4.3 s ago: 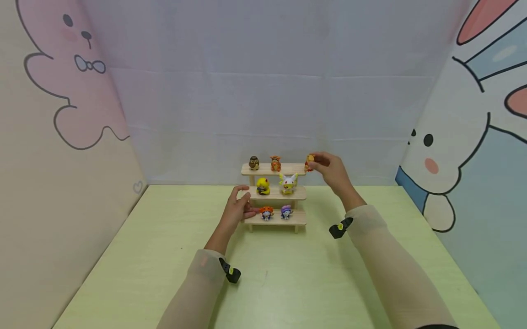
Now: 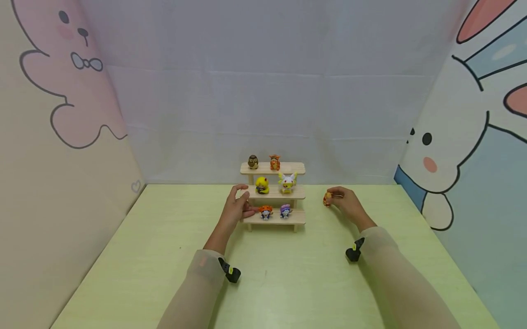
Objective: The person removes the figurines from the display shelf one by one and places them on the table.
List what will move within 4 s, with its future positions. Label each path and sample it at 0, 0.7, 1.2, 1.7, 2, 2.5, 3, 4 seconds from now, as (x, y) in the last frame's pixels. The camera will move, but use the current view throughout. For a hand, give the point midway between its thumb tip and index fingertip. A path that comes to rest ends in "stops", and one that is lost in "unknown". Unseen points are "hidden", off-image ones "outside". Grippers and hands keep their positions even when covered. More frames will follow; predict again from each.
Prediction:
right hand: (326, 196) (327, 190) (328, 183) (323, 175) (319, 171) (310, 165) (301, 159) (280, 158)

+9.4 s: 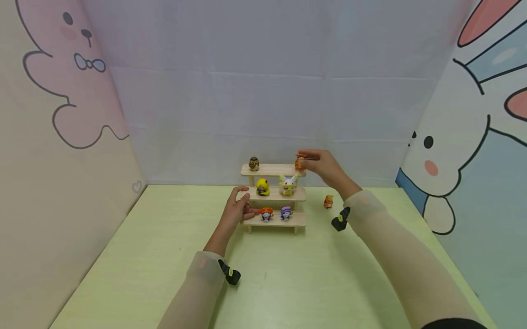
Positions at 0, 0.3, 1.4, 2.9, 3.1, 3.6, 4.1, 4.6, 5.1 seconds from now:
orange tiger figurine: (300, 162) (305, 163) (317, 171) (336, 187) (337, 189) (341, 194) (341, 200) stops
right hand: (298, 157) (303, 157) (316, 167) (336, 182) (336, 184) (340, 189) (339, 196) stops

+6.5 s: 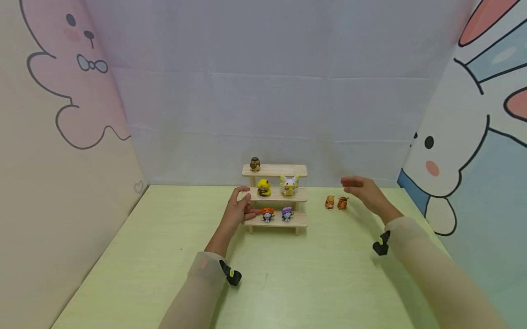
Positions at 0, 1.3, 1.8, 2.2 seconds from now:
right hand: (341, 184) (324, 171) (316, 166) (309, 161)

